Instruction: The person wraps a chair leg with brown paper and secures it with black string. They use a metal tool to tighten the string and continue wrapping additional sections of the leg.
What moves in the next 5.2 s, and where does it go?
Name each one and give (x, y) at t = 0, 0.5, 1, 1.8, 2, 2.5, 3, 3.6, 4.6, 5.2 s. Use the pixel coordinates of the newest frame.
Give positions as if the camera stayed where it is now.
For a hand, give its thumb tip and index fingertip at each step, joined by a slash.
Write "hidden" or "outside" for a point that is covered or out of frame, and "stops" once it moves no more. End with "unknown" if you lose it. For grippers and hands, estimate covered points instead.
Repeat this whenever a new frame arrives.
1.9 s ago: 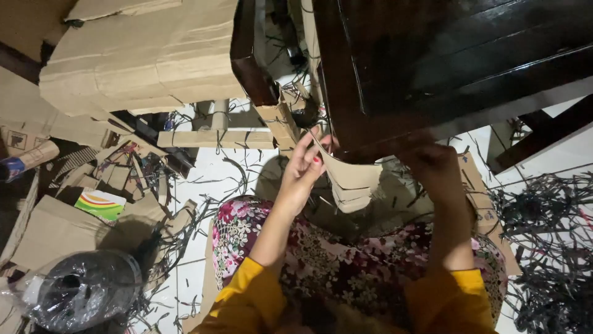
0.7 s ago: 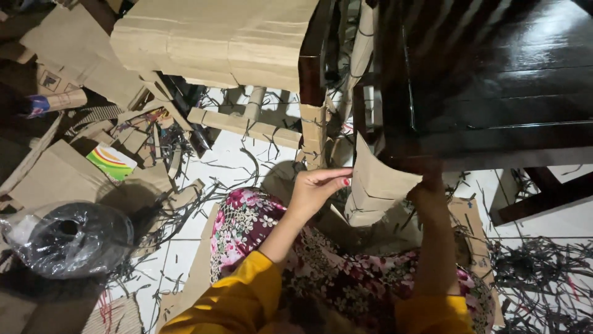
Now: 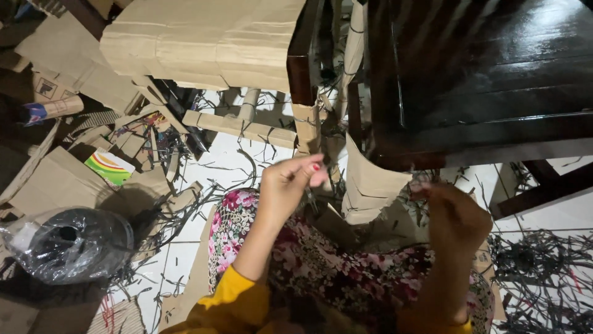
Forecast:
black string: (371, 195) (375, 198) (389, 189) (387, 188) (383, 187) (382, 196) (387, 195) (371, 192) (377, 180) (379, 187)
left hand: (313, 168)/(320, 159) (356, 201)/(360, 203) (375, 188)/(384, 191) (382, 194)/(371, 174) (372, 192)/(372, 157) (374, 194)/(378, 200) (378, 196)/(383, 198) (345, 183)/(345, 196) (373, 180)/(362, 176) (373, 179)/(369, 185)
right hand: (427, 185)/(426, 186) (404, 194)/(404, 199) (407, 187)/(403, 194) (400, 186)/(396, 195) (396, 180)/(389, 183) (396, 195)/(386, 210) (402, 195)/(389, 211) (393, 198)/(390, 207) (399, 185)/(394, 191) (387, 203)/(383, 213)

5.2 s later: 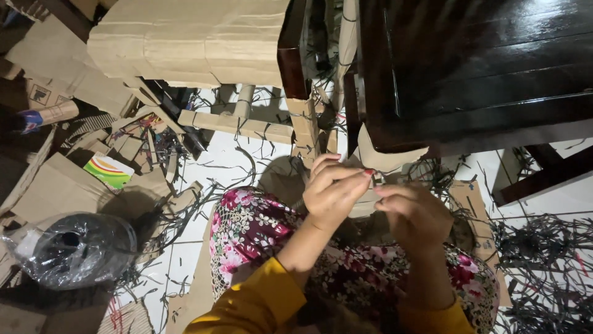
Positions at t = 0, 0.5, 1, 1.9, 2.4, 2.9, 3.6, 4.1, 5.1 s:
left hand: (371, 171)/(368, 177) (373, 174)/(372, 178) (371, 173)/(373, 176) (373, 191)/(369, 184) (355, 167)/(356, 174) (338, 182)/(346, 193) (361, 286)/(356, 283) (356, 293)/(345, 291) (318, 194)/(321, 195)
right hand: (387, 195)/(383, 205) (379, 179)/(382, 186) (385, 178)/(391, 193) (376, 188)/(376, 191) (398, 168)/(402, 200) (398, 206)/(403, 198) (319, 228)/(317, 219) (313, 209)/(318, 204) (333, 232)/(338, 210)

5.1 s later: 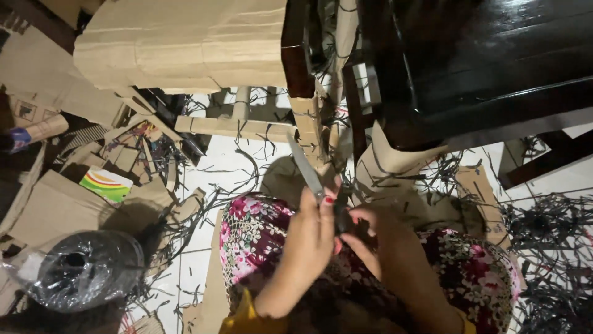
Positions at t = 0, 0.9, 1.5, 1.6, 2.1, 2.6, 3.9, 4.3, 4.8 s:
black-handled metal scissors: (320, 190) (492, 228) (481, 252) (485, 269) (458, 243) (431, 233) (404, 219) (433, 247) hidden
left hand: (328, 201)/(331, 202) (398, 179)/(401, 172) (383, 181)/(378, 191) (382, 180)/(375, 189) (369, 186)/(370, 183) (363, 186)/(362, 186) (363, 193)/(356, 201) (324, 196)/(336, 178) (307, 195)/(311, 190)
right hand: (346, 239)/(349, 215) (498, 237)/(489, 263) (487, 285)/(481, 262) (500, 305)/(495, 275) (474, 287)/(458, 254) (453, 262)/(436, 230) (417, 248)/(422, 256) (452, 269)/(455, 277) (350, 257)/(372, 264)

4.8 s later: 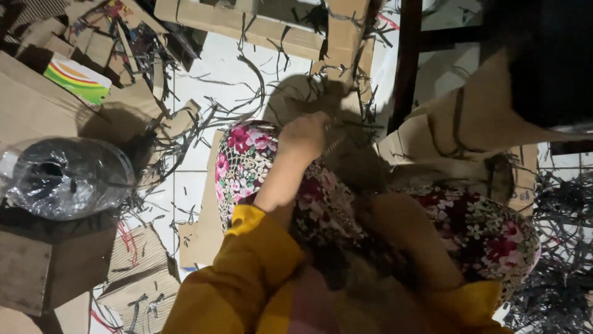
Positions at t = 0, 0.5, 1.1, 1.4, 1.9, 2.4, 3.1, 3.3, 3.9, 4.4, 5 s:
dark wooden chair: (547, 60) (547, 60) (547, 60) (547, 60) (547, 60) (547, 60) (547, 60) (547, 60) outside outside outside
left hand: (320, 136)/(326, 129) (351, 146)/(354, 144) (315, 127)/(329, 119) (383, 169)/(388, 155) (394, 147)/(391, 146) (365, 116)/(363, 89) (404, 182)/(369, 145) (437, 190)/(413, 150) (405, 201)/(412, 169) (424, 145)/(423, 91) (343, 118)/(309, 84)
right hand: (357, 213)/(379, 223) (359, 218)/(383, 224) (359, 209)/(362, 198) (375, 187)/(378, 171) (402, 152)/(413, 160) (374, 120)/(387, 119) (524, 168)/(504, 170) (529, 171)/(529, 168) outside outside (525, 197)/(532, 193)

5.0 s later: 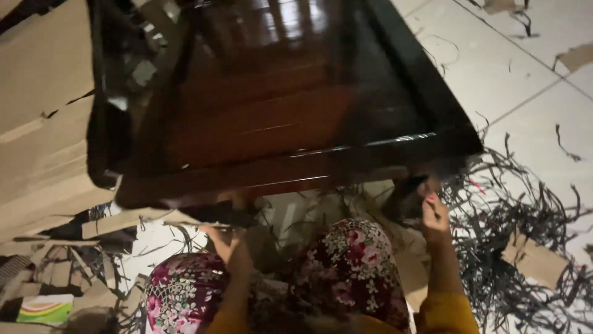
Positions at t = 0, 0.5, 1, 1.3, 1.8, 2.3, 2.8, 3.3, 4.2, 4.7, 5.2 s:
dark wooden chair: (296, 107) (325, 97) (367, 96) (394, 92) (388, 91) (304, 128) (288, 165) stops
brown cardboard sheet: (167, 217) (174, 183) (188, 171) (214, 123) (230, 109) hidden hidden hidden hidden hidden hidden
left hand: (240, 228)/(203, 222) (254, 200)/(206, 197) (261, 197)/(223, 192) (268, 161)/(229, 154) (318, 221)/(319, 212) (312, 256)/(301, 240) (319, 229)/(317, 238) (324, 250)/(322, 236) (289, 251)/(290, 245) (292, 244)/(289, 229) (262, 242)/(265, 242)
right hand: (422, 200)/(423, 194) (428, 215)/(433, 207) (461, 235)/(462, 249) (453, 233)/(452, 245) (371, 208)/(384, 210) (281, 222)/(279, 210) (323, 253)/(324, 250) (339, 234)/(342, 230) (291, 235)/(294, 228) (287, 236)/(292, 229) (338, 225)/(343, 222)

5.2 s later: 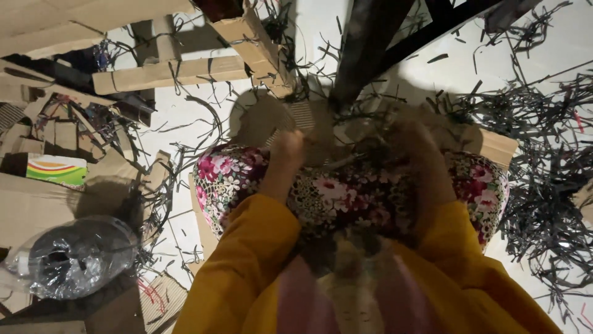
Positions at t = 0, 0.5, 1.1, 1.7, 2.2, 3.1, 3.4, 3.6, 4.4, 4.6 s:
brown cardboard piece with print: (445, 132) (445, 132) (430, 118) (451, 87) (439, 94) (439, 100) (405, 91) (368, 108) (377, 71) (370, 73)
left hand: (299, 139)/(301, 140) (322, 158)/(321, 162) (337, 158)/(341, 153) (374, 158)/(375, 141) (377, 120)/(354, 83) (302, 133)/(298, 126) (338, 132)/(341, 109) (341, 119)/(342, 114) (295, 118)/(309, 107) (284, 127)/(270, 103)
right hand: (391, 135)/(395, 133) (402, 121)/(407, 118) (428, 108)/(425, 107) (477, 102)/(487, 103) (471, 100)/(476, 113) (496, 109)/(507, 96) (404, 102)/(422, 101) (367, 101)/(378, 97) (383, 85)/(385, 81) (377, 84)/(379, 84)

